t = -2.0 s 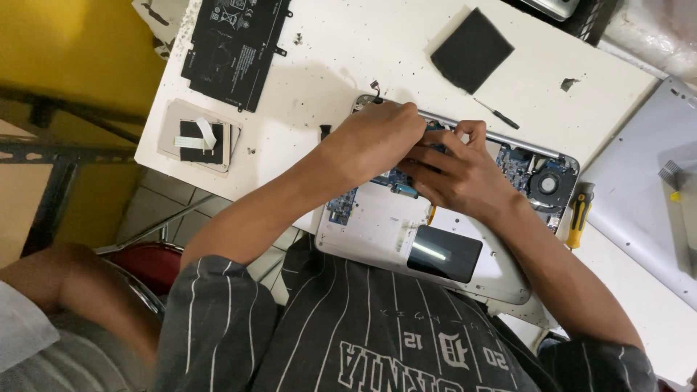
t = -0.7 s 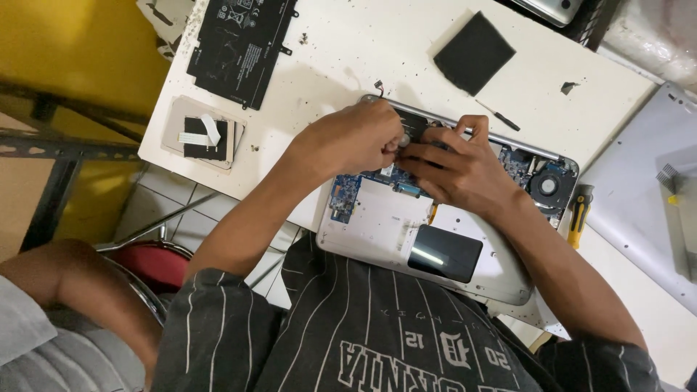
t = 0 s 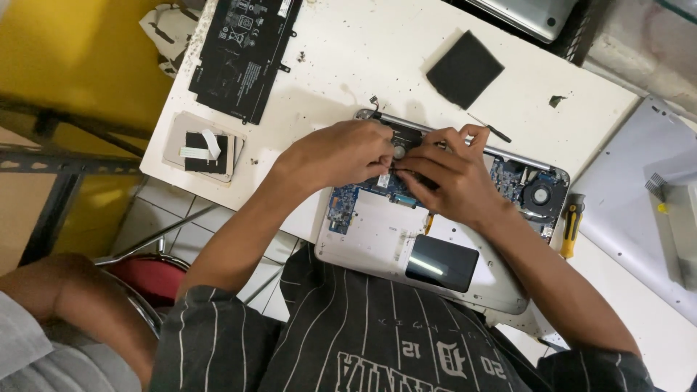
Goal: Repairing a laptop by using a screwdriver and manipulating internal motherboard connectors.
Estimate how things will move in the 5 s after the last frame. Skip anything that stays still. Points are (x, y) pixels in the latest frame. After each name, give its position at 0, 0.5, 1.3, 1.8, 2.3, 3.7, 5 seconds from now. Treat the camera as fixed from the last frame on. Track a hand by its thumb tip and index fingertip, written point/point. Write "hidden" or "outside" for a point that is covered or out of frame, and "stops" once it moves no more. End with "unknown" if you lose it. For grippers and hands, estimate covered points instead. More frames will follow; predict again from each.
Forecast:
right hand: (400, 172)/(403, 171) (394, 167)/(399, 167) (410, 180)/(407, 183) (411, 180)/(405, 184) (407, 179)/(412, 185) (403, 183)/(399, 179) (408, 178)/(401, 180)

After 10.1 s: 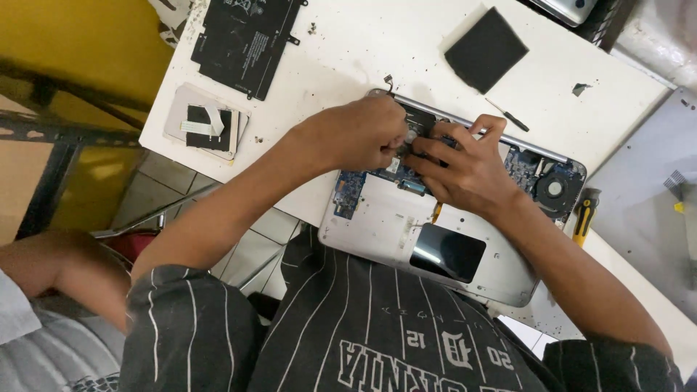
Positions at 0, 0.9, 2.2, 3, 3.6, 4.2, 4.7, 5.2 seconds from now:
left hand: (388, 149)/(382, 153) (390, 147)/(399, 142) stops

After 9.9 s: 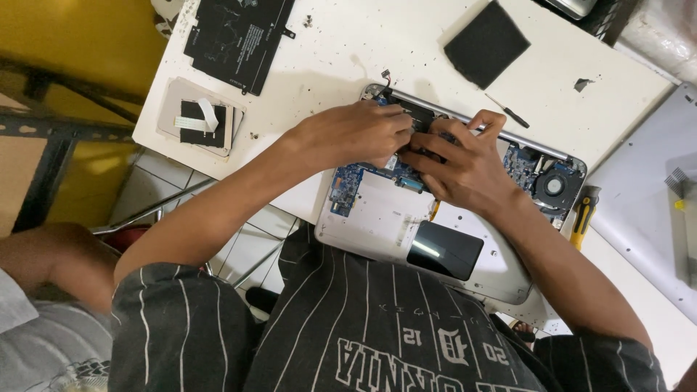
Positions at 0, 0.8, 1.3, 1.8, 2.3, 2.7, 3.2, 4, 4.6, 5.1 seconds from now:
left hand: (384, 138)/(398, 137) (386, 139)/(398, 136) (389, 136)/(399, 135) (397, 142)/(395, 143) (386, 150)/(396, 129) (384, 141)/(398, 129) (383, 154)/(397, 135) (382, 141)/(391, 145) (377, 139)/(391, 146) (375, 139)/(392, 143)
right hand: (416, 157)/(408, 161) (416, 158)/(408, 160) (418, 156)/(410, 160) (409, 154)/(411, 148) (418, 145)/(420, 153) (384, 154)/(390, 152) (406, 152)/(410, 151) (410, 156)/(411, 158) (415, 158)/(414, 161) (415, 158)/(415, 158)

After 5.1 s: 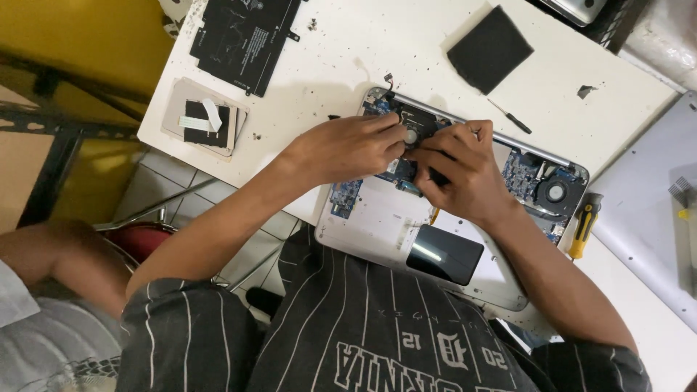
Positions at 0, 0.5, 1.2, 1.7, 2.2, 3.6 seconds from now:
left hand: (375, 142)/(392, 146) (391, 149)/(394, 146) (395, 149)/(390, 150) (386, 145)/(390, 147) (384, 148)/(383, 152) (380, 148)/(382, 154)

